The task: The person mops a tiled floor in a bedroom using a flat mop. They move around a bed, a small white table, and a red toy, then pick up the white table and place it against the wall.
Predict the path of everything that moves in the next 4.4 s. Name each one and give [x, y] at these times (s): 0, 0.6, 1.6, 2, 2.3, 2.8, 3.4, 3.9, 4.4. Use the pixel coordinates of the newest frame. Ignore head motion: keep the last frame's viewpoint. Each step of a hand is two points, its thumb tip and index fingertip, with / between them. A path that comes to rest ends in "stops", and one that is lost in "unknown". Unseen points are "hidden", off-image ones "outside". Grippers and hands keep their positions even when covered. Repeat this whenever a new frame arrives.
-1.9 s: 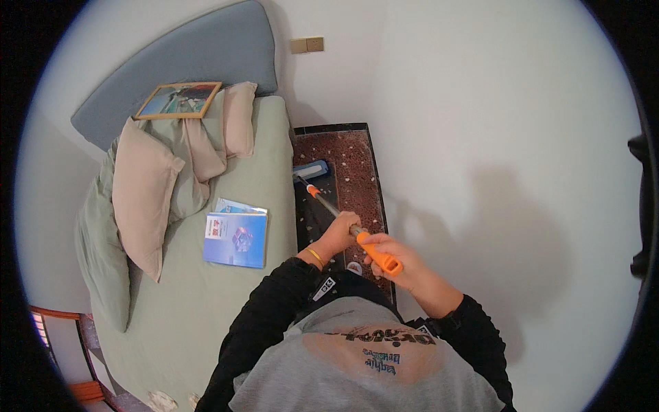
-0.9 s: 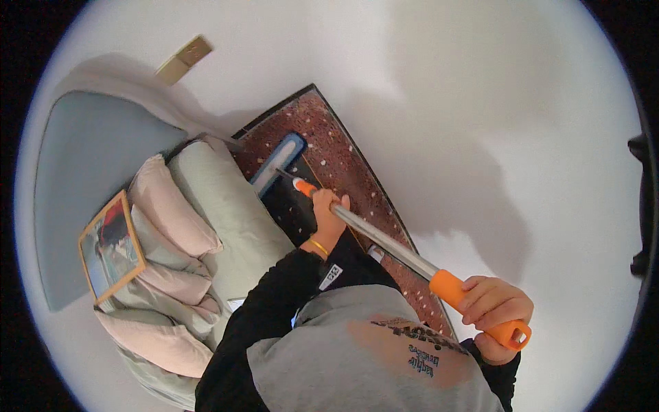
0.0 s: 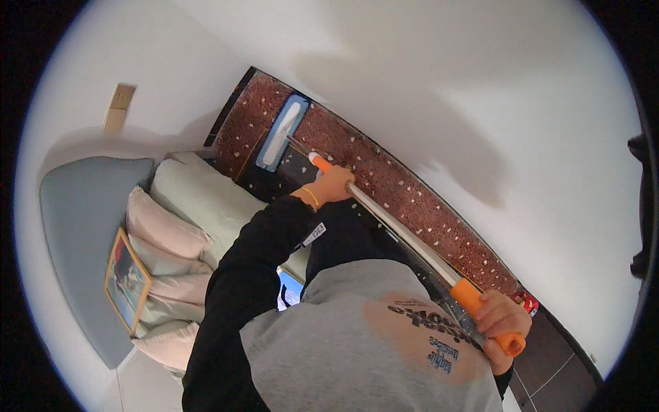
flat mop with orange handle: [355, 192] [473, 281] [381, 254] [471, 304] [505, 325] [532, 346] [537, 353] [531, 360] [527, 367]
left hand: [350, 193]/[348, 185] [460, 284]/[458, 277] [343, 229]/[342, 226] [434, 273]/[429, 272] [467, 300]/[467, 292] [505, 332]/[505, 325] [514, 342]/[517, 339] [512, 350]/[512, 348] [515, 365]/[516, 362]
right hand: [487, 340]/[491, 334] [565, 379]/[565, 376] [474, 323]/[475, 313] [518, 361]/[522, 358] [537, 372]/[540, 370] [546, 389]/[546, 387] [543, 396]/[539, 398] [533, 405]/[531, 406] outside/[536, 411]

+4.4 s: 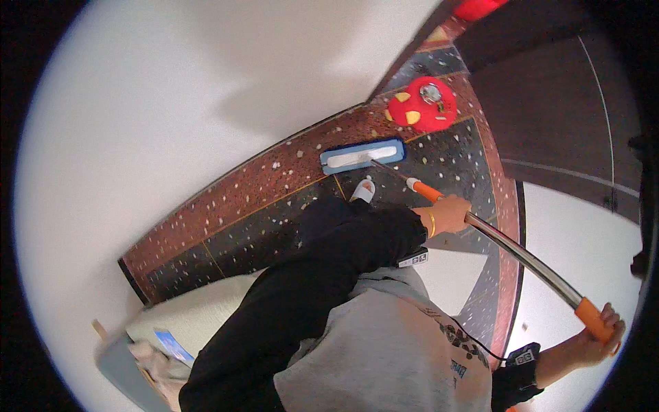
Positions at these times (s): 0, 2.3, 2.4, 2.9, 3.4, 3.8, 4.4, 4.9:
flat mop with orange handle: [474, 219] [389, 219] [370, 250] [375, 354] [384, 336] [410, 272] [501, 187] [536, 209]
left hand: [463, 225]/[462, 218] [389, 191]/[382, 189] [370, 222]/[364, 223] [371, 325]/[367, 330] [382, 301]/[377, 304] [401, 226]/[392, 230] [467, 144]/[461, 149] [503, 159]/[496, 166]

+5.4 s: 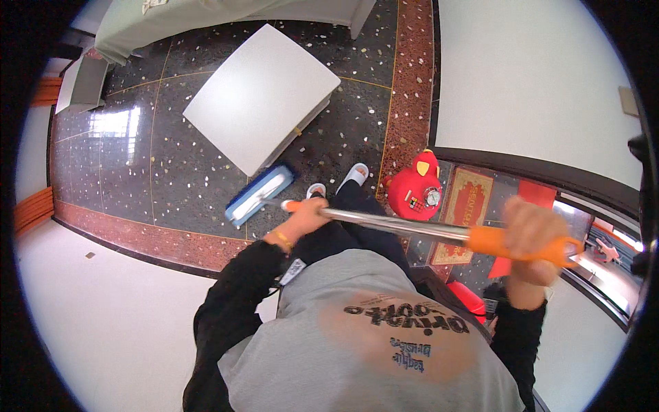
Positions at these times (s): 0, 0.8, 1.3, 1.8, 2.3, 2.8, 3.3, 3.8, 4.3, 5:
flat mop with orange handle: [338, 214] [461, 238] [453, 202] [379, 272] [345, 348] [407, 321] [372, 339] [286, 333] [162, 285] [257, 327]
left hand: [331, 219]/[323, 212] [408, 227]/[417, 219] [410, 170]/[417, 170] [345, 233]/[348, 230] [321, 311]/[325, 310] [390, 289]/[395, 292] [353, 306]/[356, 310] [282, 295]/[287, 296] [168, 250]/[172, 249] [280, 281]/[284, 284]
right hand: [536, 269]/[533, 257] [558, 340]/[561, 333] [480, 322]/[483, 319] [362, 410]/[360, 408] outside [353, 402]/[356, 402] outside [187, 408]/[184, 399] [57, 328]/[56, 320] [165, 363]/[175, 369]

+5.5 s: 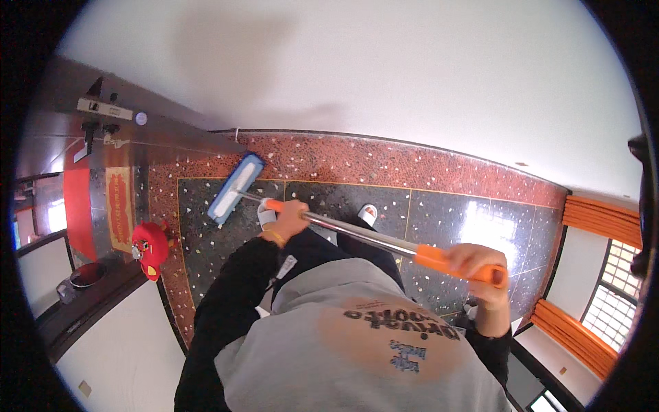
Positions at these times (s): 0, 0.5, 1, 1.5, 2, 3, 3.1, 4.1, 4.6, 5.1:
flat mop with orange handle: [317, 219] [468, 238] [465, 212] [383, 187] [300, 222] [338, 245] [387, 240] [536, 244] [554, 239] [560, 194]
left hand: [311, 219]/[304, 216] [460, 238]/[458, 232] [457, 217]/[456, 213] [378, 189]/[375, 185] [323, 212]/[320, 208] [329, 242]/[325, 243] [374, 239]/[369, 237] [544, 239]/[545, 235] [556, 237]/[554, 236] [529, 193]/[521, 189]
right hand: [468, 290]/[469, 275] [575, 344]/[570, 337] [594, 291]/[585, 291] [566, 274]/[554, 269] [540, 183]/[515, 187] [476, 273]/[472, 269] [519, 290]/[520, 285] [601, 286]/[597, 290] [618, 275]/[614, 274] [601, 181]/[599, 178]

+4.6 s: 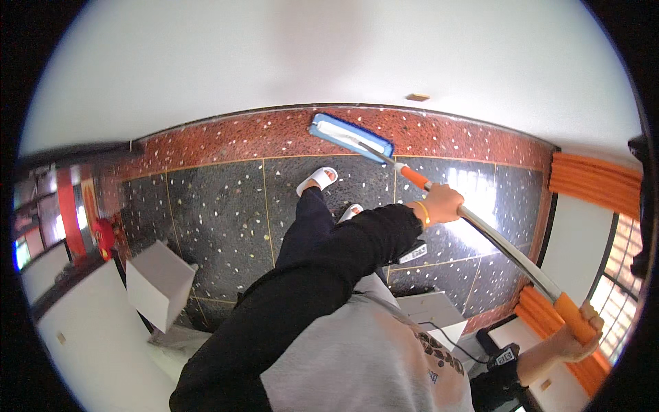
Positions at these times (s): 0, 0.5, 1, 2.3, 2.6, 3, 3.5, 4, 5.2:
flat mop with orange handle: [465, 214] [294, 114] [197, 107] hidden hidden hidden [212, 180] stops
small white table: [160, 285] [160, 285] [160, 285] [160, 285] [160, 285] [160, 285] [160, 285] [160, 285] [145, 296]
left hand: [457, 212]/[453, 209] [301, 135]/[297, 131] [231, 272]/[232, 272] [232, 295]/[233, 294] [191, 287]/[195, 287] [167, 274]/[172, 274] [143, 280]/[146, 280] [161, 266]/[160, 253] [157, 291]/[157, 288]
right hand: [599, 333]/[591, 326] [289, 1]/[312, 0] [206, 31]/[216, 16] [190, 114]/[201, 98] [116, 122]/[124, 118] [89, 208]/[90, 205] [77, 214]/[77, 211] [118, 293]/[119, 291] [131, 299]/[126, 294]

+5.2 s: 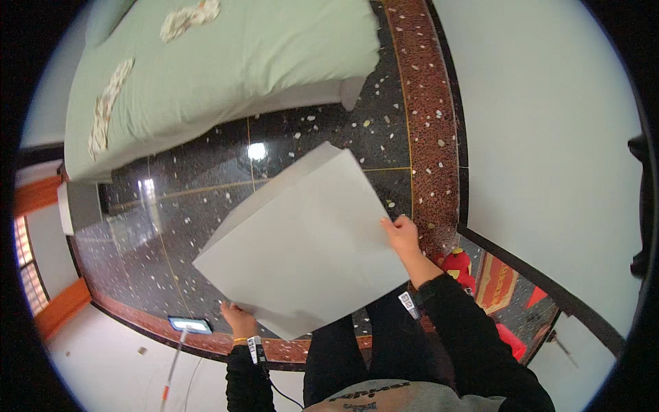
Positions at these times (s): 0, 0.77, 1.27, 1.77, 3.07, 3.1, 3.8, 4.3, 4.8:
small white table: [307, 245] [437, 203] [449, 152] [433, 114] [429, 35] [427, 33] outside outside outside
left hand: [222, 300]/[236, 290] [345, 153]/[346, 151] [347, 101]/[350, 97] [310, 86]/[311, 83] [329, 53]/[325, 43] [330, 53]/[326, 42] outside outside outside
right hand: [381, 220]/[396, 231] [491, 256]/[479, 263] [513, 211]/[497, 216] [508, 167]/[495, 183] [505, 50]/[505, 67] [503, 44]/[504, 61] outside outside outside

